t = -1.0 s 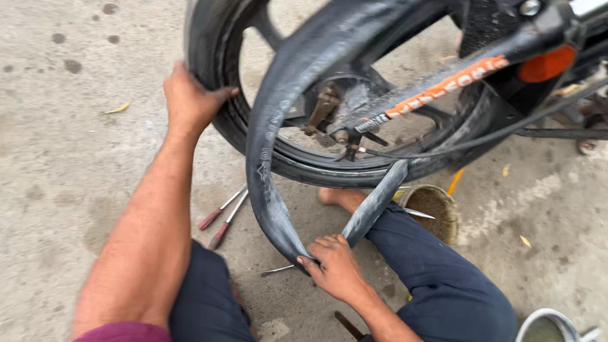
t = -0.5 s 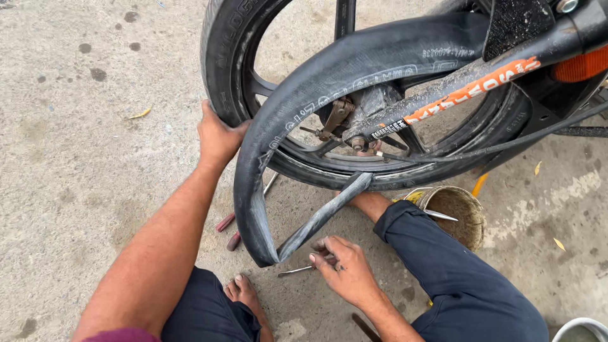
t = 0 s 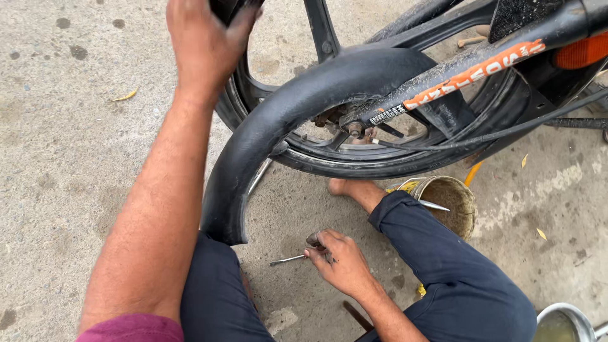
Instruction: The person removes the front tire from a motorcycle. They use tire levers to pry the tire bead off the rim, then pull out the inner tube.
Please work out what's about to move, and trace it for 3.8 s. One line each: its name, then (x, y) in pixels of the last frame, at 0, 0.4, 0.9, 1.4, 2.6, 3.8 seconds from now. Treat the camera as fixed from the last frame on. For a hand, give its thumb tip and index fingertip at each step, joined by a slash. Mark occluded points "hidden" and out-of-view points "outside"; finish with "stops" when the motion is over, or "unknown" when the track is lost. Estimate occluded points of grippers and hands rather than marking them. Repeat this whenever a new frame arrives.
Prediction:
black rubber inner tube: (290, 105) (290, 105) (318, 127) (337, 124) outside (388, 51)
motorcycle front wheel with tire: (349, 99) (347, 99) (341, 81) (318, 66) (318, 66) (356, 82)
right hand: (307, 252)/(311, 242) (303, 256)/(308, 248) (403, 163)/(415, 150) (379, 141)/(388, 135) (407, 160)/(413, 152) (314, 187)/(319, 191)

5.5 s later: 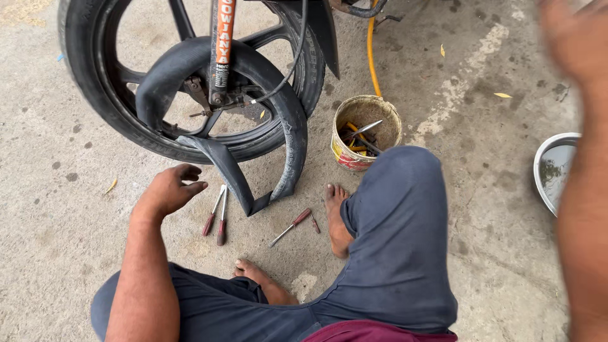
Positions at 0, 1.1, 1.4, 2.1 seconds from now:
black rubber inner tube: (252, 65) (275, 91) (274, 91) (280, 115)
yellow air hose: (371, 57) (527, 154) (388, 93) (383, 214)
left hand: (205, 185)/(196, 172) (250, 194)/(242, 180) (256, 191)/(251, 177) (274, 213)/(271, 201)

